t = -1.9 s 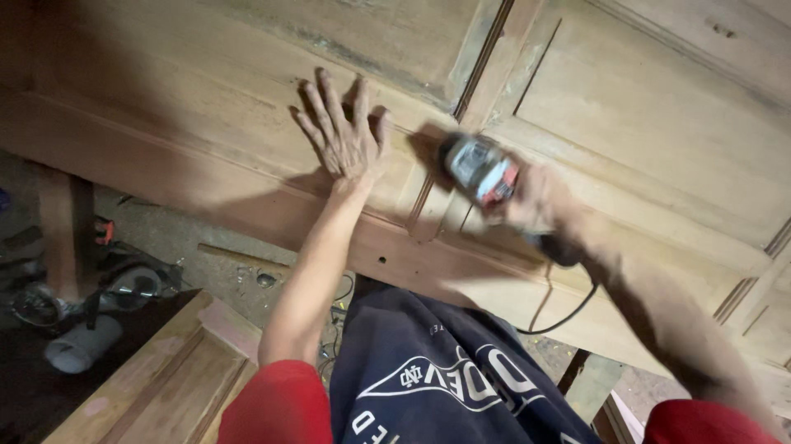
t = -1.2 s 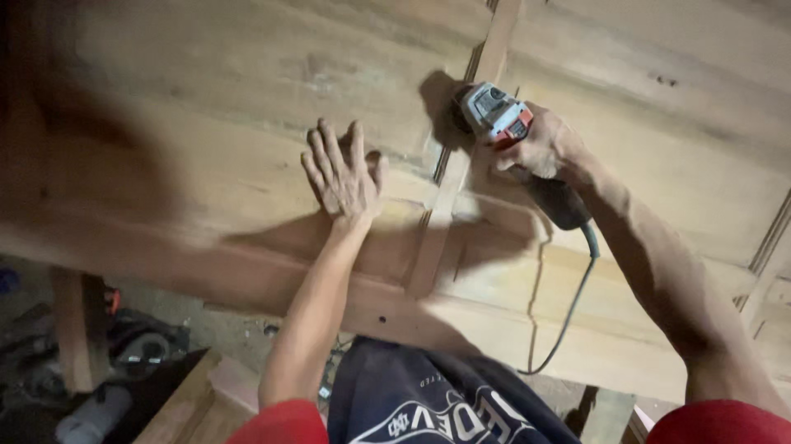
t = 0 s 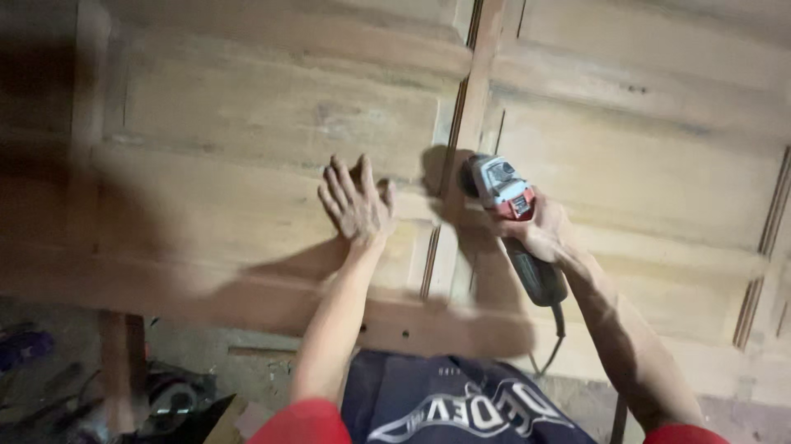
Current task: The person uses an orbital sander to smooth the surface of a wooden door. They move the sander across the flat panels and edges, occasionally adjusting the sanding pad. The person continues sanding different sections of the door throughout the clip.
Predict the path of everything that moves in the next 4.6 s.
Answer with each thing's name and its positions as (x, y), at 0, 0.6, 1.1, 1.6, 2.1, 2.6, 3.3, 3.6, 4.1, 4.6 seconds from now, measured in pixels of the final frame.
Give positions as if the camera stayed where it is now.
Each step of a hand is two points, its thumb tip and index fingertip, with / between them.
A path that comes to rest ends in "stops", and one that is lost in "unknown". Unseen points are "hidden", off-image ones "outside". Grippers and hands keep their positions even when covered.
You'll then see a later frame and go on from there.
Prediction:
grey and red corded electric sander: (517, 216) (697, 352) (585, 259) (510, 196) (507, 189) (496, 276) (515, 169) (521, 117) (545, 34) outside
left hand: (392, 183)/(362, 153) (397, 188)/(379, 152) (402, 169)/(381, 136) (395, 163)/(374, 131) (395, 162)/(374, 136) (396, 161)/(374, 134) (406, 161)/(377, 127) (429, 144)/(399, 103) (433, 139)/(406, 98) (434, 141)/(405, 99)
right hand: (501, 228)/(510, 203) (612, 337)/(646, 314) (581, 195)/(605, 157) (504, 174)/(504, 140) (491, 207)/(491, 170) (486, 295)/(493, 248) (498, 189)/(505, 155) (509, 133)/(512, 113) (519, 55)/(526, 38) outside

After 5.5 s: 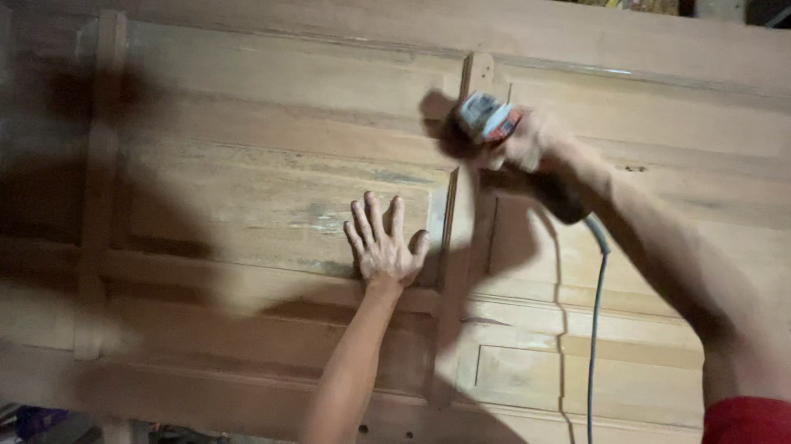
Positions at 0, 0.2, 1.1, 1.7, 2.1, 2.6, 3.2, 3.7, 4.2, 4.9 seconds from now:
grey and red corded electric sander: (510, 141) (526, 90) (509, 274) (528, 138) (527, 238) outside (507, 321) (515, 222) (521, 207) (518, 286)
left hand: (424, 234)/(395, 196) (426, 235)/(395, 197) (412, 234)/(395, 199) (414, 231)/(397, 198) (417, 235)/(402, 211) outside/(482, 422) (510, 306)/(502, 290) (518, 197)/(508, 191) (517, 179)/(515, 173) (509, 262)/(507, 253)
right hand: (510, 165)/(510, 147) (514, 113)/(514, 96) (499, 292)/(497, 240) (513, 158)/(515, 137) (507, 255)/(503, 219) outside/(477, 424) (491, 333)/(488, 303) (504, 249)/(504, 229) (502, 231)/(494, 212) (499, 299)/(498, 273)

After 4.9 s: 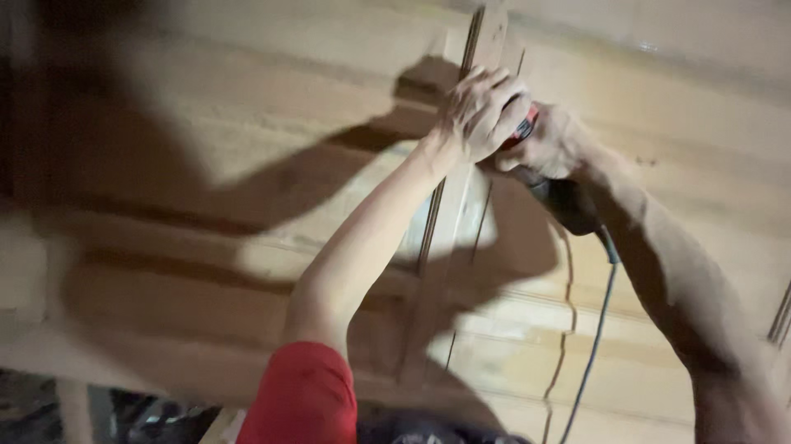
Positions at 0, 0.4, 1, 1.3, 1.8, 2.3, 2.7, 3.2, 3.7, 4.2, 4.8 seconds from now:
grey and red corded electric sander: (529, 143) (498, 183) (597, 277) (524, 247) (478, 242) (472, 234) (537, 255) (732, 291) outside (637, 263) (661, 267)
left hand: (526, 108)/(523, 101) (452, 130)/(454, 113) (377, 157)/(362, 117) (397, 160)/(396, 116) (403, 161)/(405, 120) (404, 160)/(408, 119) (468, 188)/(471, 142) (617, 219)/(634, 175) (643, 223)/(666, 184) (556, 201)/(552, 166) (600, 202)/(601, 163)
right hand: (504, 160)/(507, 132) (472, 203)/(496, 165) (572, 263)/(581, 247) (497, 241)/(509, 226) (454, 237)/(471, 227) (450, 234)/(473, 220) (511, 247)/(527, 240) (715, 283)/(721, 274) (786, 282)/outside (618, 262)/(635, 247) (642, 269)/(662, 249)

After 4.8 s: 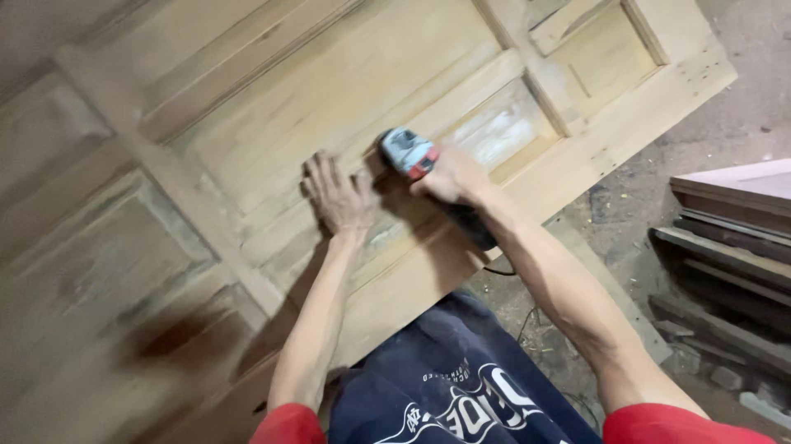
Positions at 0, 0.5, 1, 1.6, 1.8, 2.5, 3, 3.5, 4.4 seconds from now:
grey and red corded electric sander: (429, 176) (576, 71) (659, 8) (611, 49) (584, 58) (646, 22) (609, 45) (592, 53) (667, 2)
left hand: (363, 173)/(334, 153) (480, 90)/(462, 58) (502, 76)/(485, 46) (502, 77)/(486, 46) (504, 76)/(488, 44) (507, 79)/(486, 49) (509, 77)/(488, 46) (510, 74)/(491, 41) (510, 77)/(487, 47)
right hand: (413, 192)/(422, 164) (557, 80)/(555, 68) (638, 15)/outside (588, 54)/(592, 45) (571, 61)/(584, 49) (623, 28)/(627, 15) (587, 54)/(587, 39) (576, 62)/(579, 51) (650, 8)/outside

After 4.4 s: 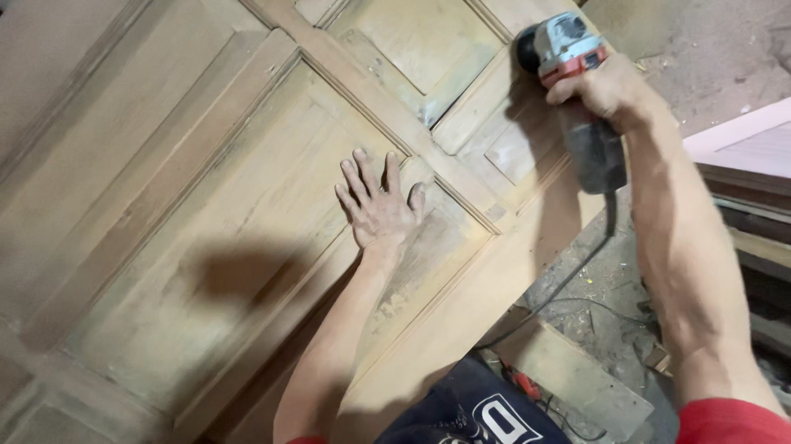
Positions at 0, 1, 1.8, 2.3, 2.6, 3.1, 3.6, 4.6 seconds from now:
grey and red corded electric sander: (576, 89) (338, 335) (365, 301) outside outside outside outside outside
left hand: (420, 186)/(389, 153) (280, 310)/(249, 290) (260, 337)/(225, 320) outside outside outside outside outside
right hand: (557, 98)/(554, 77) (324, 356)/(335, 304) (348, 316)/(346, 290) outside outside outside outside outside

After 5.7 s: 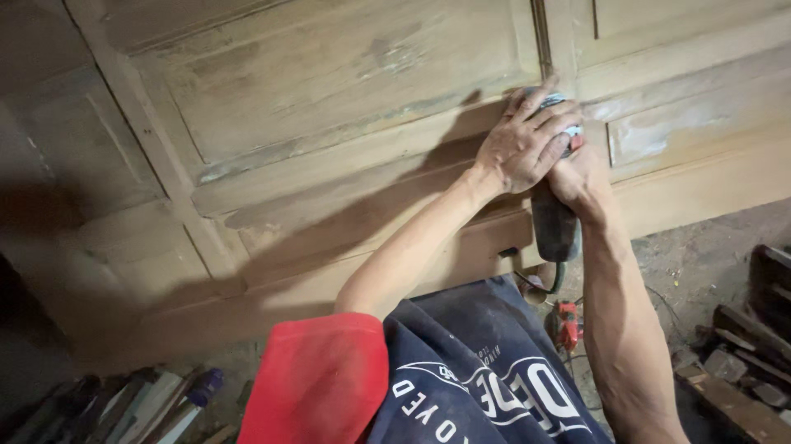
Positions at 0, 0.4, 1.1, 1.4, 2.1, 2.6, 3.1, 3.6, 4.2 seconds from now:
grey and red corded electric sander: (554, 160) (348, 198) (550, 151) (525, 162) (218, 231) (169, 249) (101, 264) (90, 272) (200, 250)
left hand: (562, 141)/(575, 117) (320, 188)/(325, 160) (381, 181)/(343, 155) (371, 170)/(344, 144) (209, 239)/(169, 232) (202, 248)/(147, 244) (123, 291)/(73, 298) (121, 283)/(73, 297) (127, 278)/(61, 291)
right hand: (539, 140)/(539, 123) (331, 195)/(348, 179) (529, 161)/(530, 145) (498, 170)/(505, 154) (208, 250)/(217, 232) (162, 269)/(166, 248) (98, 282)/(106, 262) (86, 293)/(98, 275) (188, 269)/(197, 242)

